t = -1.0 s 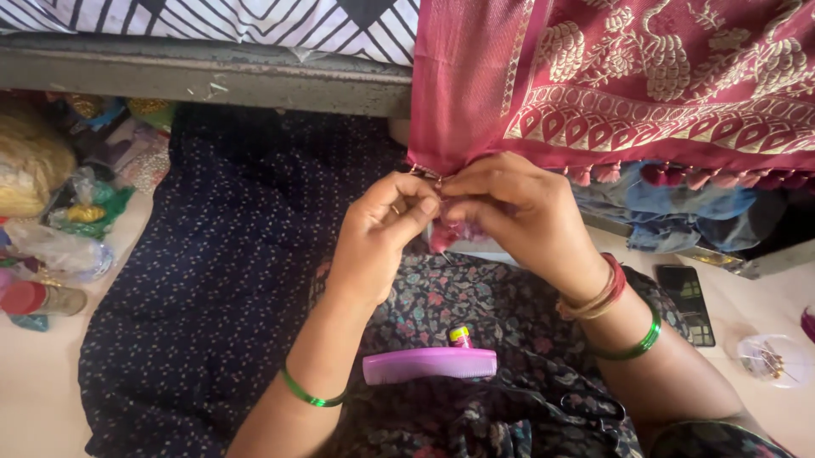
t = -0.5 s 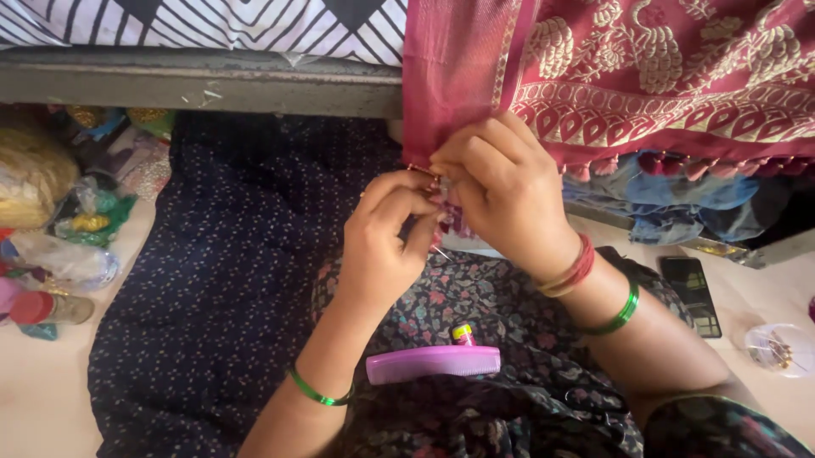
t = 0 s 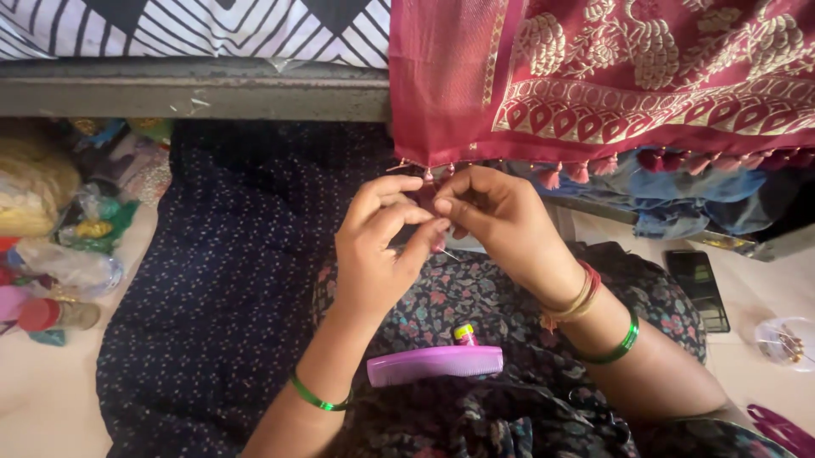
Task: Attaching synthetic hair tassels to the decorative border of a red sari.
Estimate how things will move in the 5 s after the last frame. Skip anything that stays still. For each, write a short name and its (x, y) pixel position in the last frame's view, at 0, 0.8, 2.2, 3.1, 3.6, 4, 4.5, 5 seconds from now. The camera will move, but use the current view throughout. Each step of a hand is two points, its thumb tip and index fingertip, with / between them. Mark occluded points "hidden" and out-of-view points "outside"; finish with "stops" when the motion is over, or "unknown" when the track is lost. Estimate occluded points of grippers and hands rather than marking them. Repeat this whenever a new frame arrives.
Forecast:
pink tassel thread bundle with needle: (434, 219) (429, 228) (436, 230) (434, 226) (428, 243) (424, 234) (432, 233) (441, 232)
left hand: (441, 221)/(427, 216) (406, 191)/(396, 195) (410, 187)/(411, 190) (418, 191)/(420, 199) (427, 201)/(428, 186) (412, 199)/(408, 195) (411, 197)/(403, 192) (423, 204)/(419, 196)
right hand: (443, 203)/(439, 201) (453, 205)/(434, 194) (475, 194)/(469, 183) (461, 194)/(469, 177) (456, 189)/(457, 182) (431, 191)/(418, 152) (425, 191)/(412, 178) (441, 203)/(438, 186)

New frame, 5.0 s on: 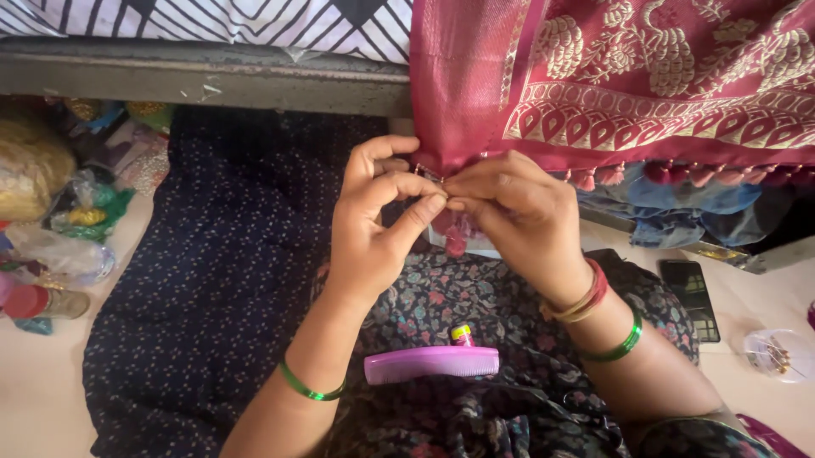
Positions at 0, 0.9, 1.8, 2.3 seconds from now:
pink tassel thread bundle with needle: (455, 232) (440, 230) (436, 221) (445, 214)
left hand: (438, 203)/(435, 194) (413, 193)/(411, 195) (430, 211)/(432, 203) (423, 203)/(418, 202)
right hand: (456, 203)/(456, 185) (476, 202)/(474, 199) (453, 239)/(444, 234) (614, 436)/(610, 423)

